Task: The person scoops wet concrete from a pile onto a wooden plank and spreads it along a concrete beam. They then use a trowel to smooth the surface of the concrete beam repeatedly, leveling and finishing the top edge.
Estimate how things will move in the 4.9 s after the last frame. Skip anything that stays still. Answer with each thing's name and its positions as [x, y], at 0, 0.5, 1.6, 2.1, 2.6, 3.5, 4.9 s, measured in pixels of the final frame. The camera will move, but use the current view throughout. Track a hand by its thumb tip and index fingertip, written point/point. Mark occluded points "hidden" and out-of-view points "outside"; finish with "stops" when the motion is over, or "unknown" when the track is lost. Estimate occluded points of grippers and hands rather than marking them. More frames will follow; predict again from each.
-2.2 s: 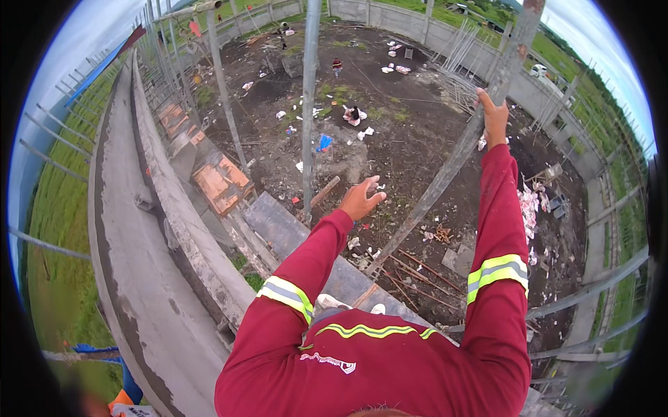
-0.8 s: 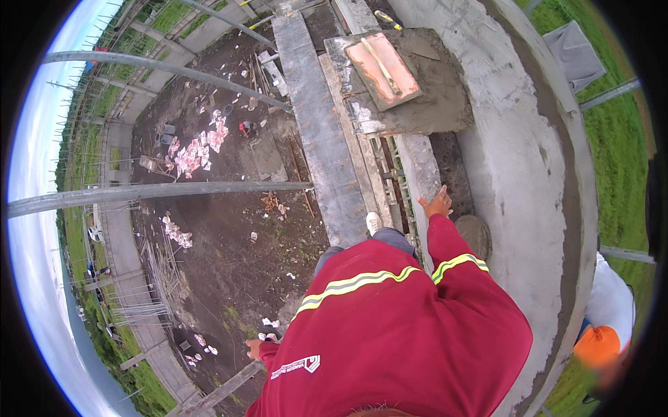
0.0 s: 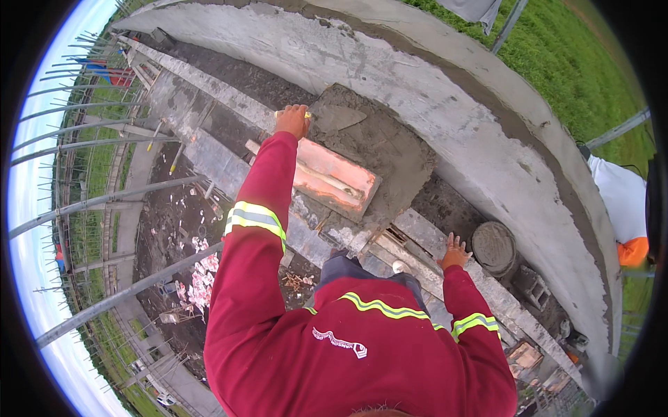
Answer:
pinkish wooden plastering float: [330, 177] [330, 177] [392, 170] [392, 193] [399, 197] [405, 192] [369, 167]
pointed steel trowel with yellow handle: [326, 118] [323, 112] [333, 191] [311, 159] [296, 162] [327, 181] [353, 214]
left hand: [308, 120]/[305, 109] [300, 113]/[294, 104] [308, 219]/[303, 203] [299, 203]/[294, 197] [272, 191]/[266, 177] [318, 224]/[313, 214] [329, 251]/[325, 238]
right hand: [436, 262]/[452, 231] [409, 235]/[427, 219] [406, 163]/[392, 176] [400, 181]/[404, 195] [404, 203]/[415, 185] [412, 188]/[414, 186] [365, 161]/[351, 168]

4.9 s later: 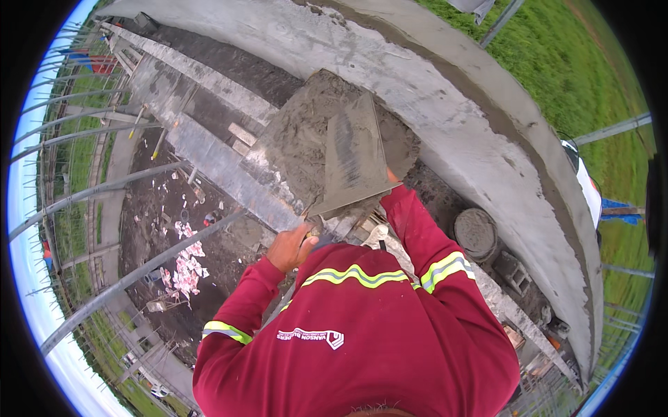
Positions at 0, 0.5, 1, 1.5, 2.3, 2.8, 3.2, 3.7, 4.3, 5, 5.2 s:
pinkish wooden plastering float: [355, 154] [371, 186] [386, 194] [439, 197] [420, 195] [403, 191] [368, 181] [376, 193] [383, 181] [400, 187] [400, 191]
pointed steel trowel with yellow handle: [339, 201] [322, 145] [346, 167] [356, 207] [350, 162] [376, 171] [347, 149] [326, 161] [349, 171] [308, 159] [309, 157]
left hand: [316, 238]/[311, 224] [312, 181]/[304, 175] [326, 191]/[316, 182] [335, 233]/[326, 219] [338, 199]/[339, 204] [332, 180]/[335, 207] [329, 188]/[324, 178] [308, 197]/[300, 189] [319, 199]/[311, 189] [273, 183]/[270, 172] [273, 176]/[268, 166]
right hand: [351, 149]/[337, 155] [379, 187]/[363, 185] [401, 194]/[386, 187] [441, 201]/[433, 188] [432, 204]/[421, 190] [428, 194]/[413, 187] [381, 190]/[364, 190] [389, 189]/[372, 190] [395, 174]/[383, 185] [400, 188]/[409, 181] [401, 194]/[410, 186]

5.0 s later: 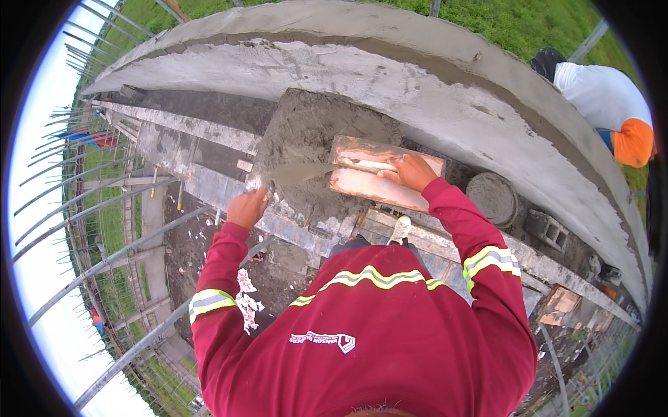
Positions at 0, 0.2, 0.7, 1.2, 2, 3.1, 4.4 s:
pinkish wooden plastering float: [384, 174] [385, 178] [442, 237] [432, 323] [399, 334] [431, 339] [552, 347]
pointed steel trowel with yellow handle: [292, 174] [293, 172] [407, 168] [455, 193] [517, 249] [563, 273] [585, 267]
left hand: [267, 204]/[261, 195] [265, 197]/[259, 190] [370, 194]/[364, 181] [420, 201]/[421, 190] [484, 236]/[491, 227] [547, 262]/[551, 252] [571, 264]/[567, 261]
right hand: [383, 175]/[394, 166] [384, 181]/[396, 170] [442, 242]/[450, 231] [432, 328]/[445, 328] [389, 341]/[394, 345] [424, 343]/[421, 346] [554, 351]/[553, 352]

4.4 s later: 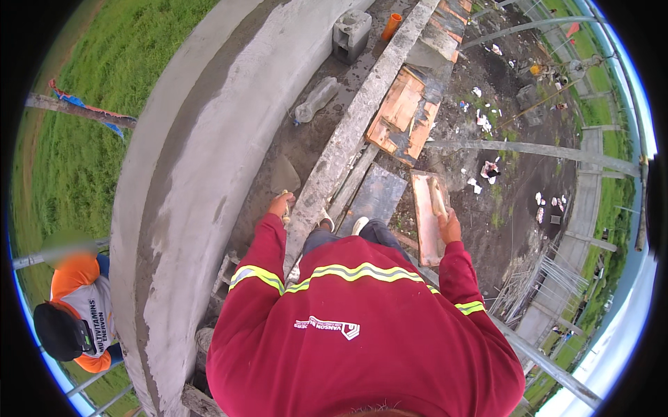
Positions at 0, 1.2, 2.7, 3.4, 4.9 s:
pinkish wooden plastering float: [431, 217] [432, 94] outside outside outside
pointed steel trowel with yellow handle: [285, 182] [282, 174] [285, 160] stops
left hand: [290, 194]/[290, 194] [290, 180]/[282, 183] outside outside outside
right hand: [439, 214]/[445, 206] [437, 94]/[440, 86] [411, 30]/[421, 37] [399, 47]/[409, 58] [401, 43]/[411, 61]

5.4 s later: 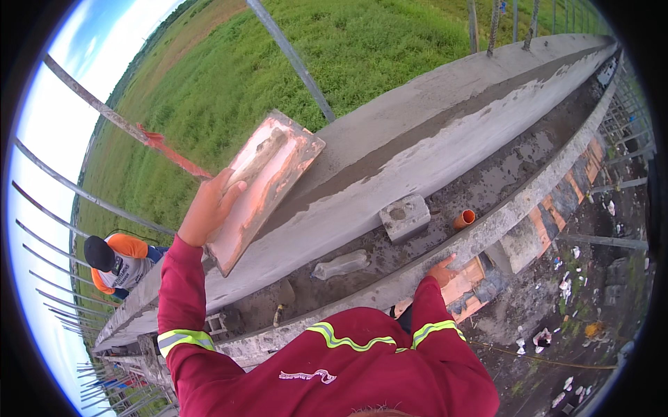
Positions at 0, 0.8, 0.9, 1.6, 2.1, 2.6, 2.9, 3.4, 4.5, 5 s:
pinkish wooden plastering float: [261, 188] [431, 97] [453, 93] [435, 95] [448, 98] [436, 115] [381, 79] [449, 67] [354, 99] [398, 122]
left hand: [246, 183]/[242, 172] [445, 77]/[427, 73] [461, 75]/[441, 73] [445, 76]/[426, 73] [443, 81]/[428, 73] [435, 99]/[421, 93] [386, 59]/[375, 73] [460, 47]/[462, 61] [350, 77]/[342, 81] [405, 106]/[396, 105]
right hand: [453, 254]/[459, 271] [446, 256]/[455, 269] [447, 257]/[455, 269] [446, 257]/[456, 269] [454, 256]/[467, 266] outside outside outside outside outside

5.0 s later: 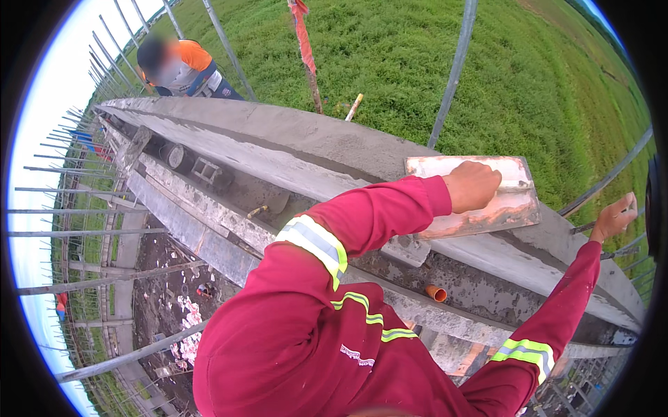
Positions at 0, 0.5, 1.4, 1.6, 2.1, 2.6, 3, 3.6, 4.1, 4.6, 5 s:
pinkish wooden plastering float: [473, 196] [254, 133] [222, 113] [204, 111] [229, 119] [362, 152] [503, 210] [328, 131] [197, 118] [264, 124] [279, 131]
left hand: [488, 193]/[484, 185] [245, 121]/[238, 120] [220, 114]/[218, 106] [199, 109]/[195, 104] [220, 116]/[213, 113] [351, 138]/[356, 126] [519, 206]/[519, 190] [336, 124]/[331, 115] [189, 114]/[186, 112] [266, 113]/[261, 112] [287, 123]/[281, 119]

